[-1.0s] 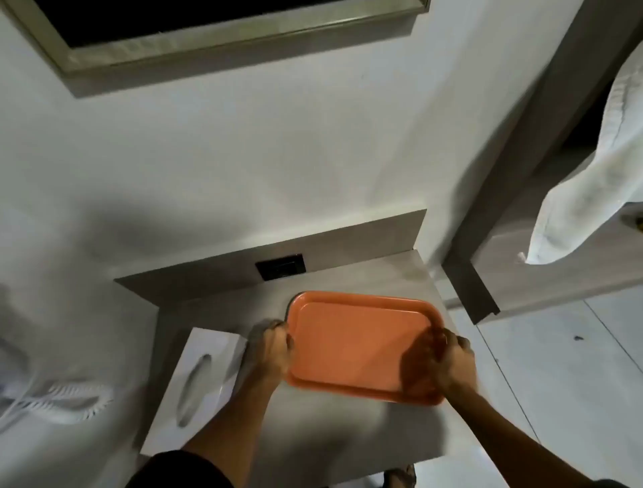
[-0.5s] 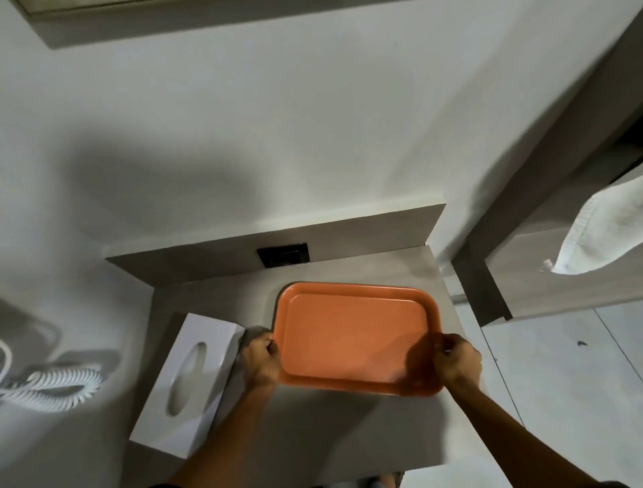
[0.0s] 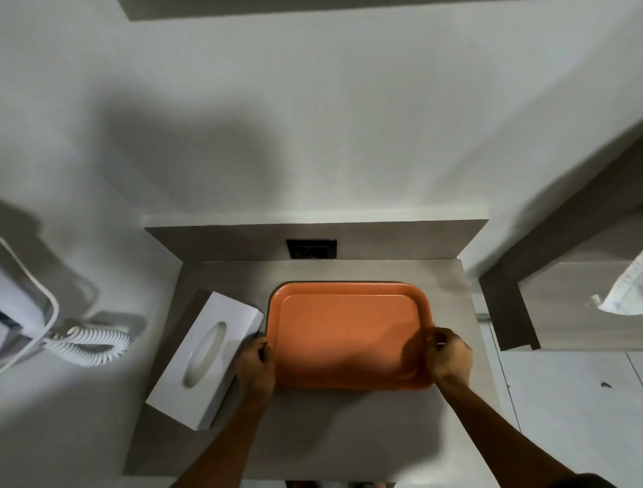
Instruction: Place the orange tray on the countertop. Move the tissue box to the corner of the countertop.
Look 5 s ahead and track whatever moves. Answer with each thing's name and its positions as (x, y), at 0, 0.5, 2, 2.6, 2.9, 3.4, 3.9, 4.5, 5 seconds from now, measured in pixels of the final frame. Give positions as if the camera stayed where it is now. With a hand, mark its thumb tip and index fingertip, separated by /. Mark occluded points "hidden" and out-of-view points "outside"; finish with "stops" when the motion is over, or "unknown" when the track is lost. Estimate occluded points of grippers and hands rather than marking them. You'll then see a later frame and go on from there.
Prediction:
orange tray: (350, 335) (352, 336) (347, 305) stops
white tissue box: (206, 358) (206, 358) (206, 358) (205, 352) (205, 347) (200, 300) (199, 299) (198, 301) (184, 301)
left hand: (267, 348)/(269, 348) (321, 417)/(309, 373) (297, 375)/(284, 339) (222, 395)/(175, 355) (225, 388)/(175, 352) (226, 328)/(172, 309) (223, 326)/(179, 307) (216, 356)/(197, 339) (201, 355)/(177, 337)
right hand: (433, 337)/(433, 334) (368, 431)/(366, 386) (325, 383)/(329, 340) (244, 420)/(245, 372) (244, 419)/(243, 372) (242, 420)/(245, 376) (244, 419)/(244, 375) (225, 327)/(224, 297) (205, 331)/(207, 293)

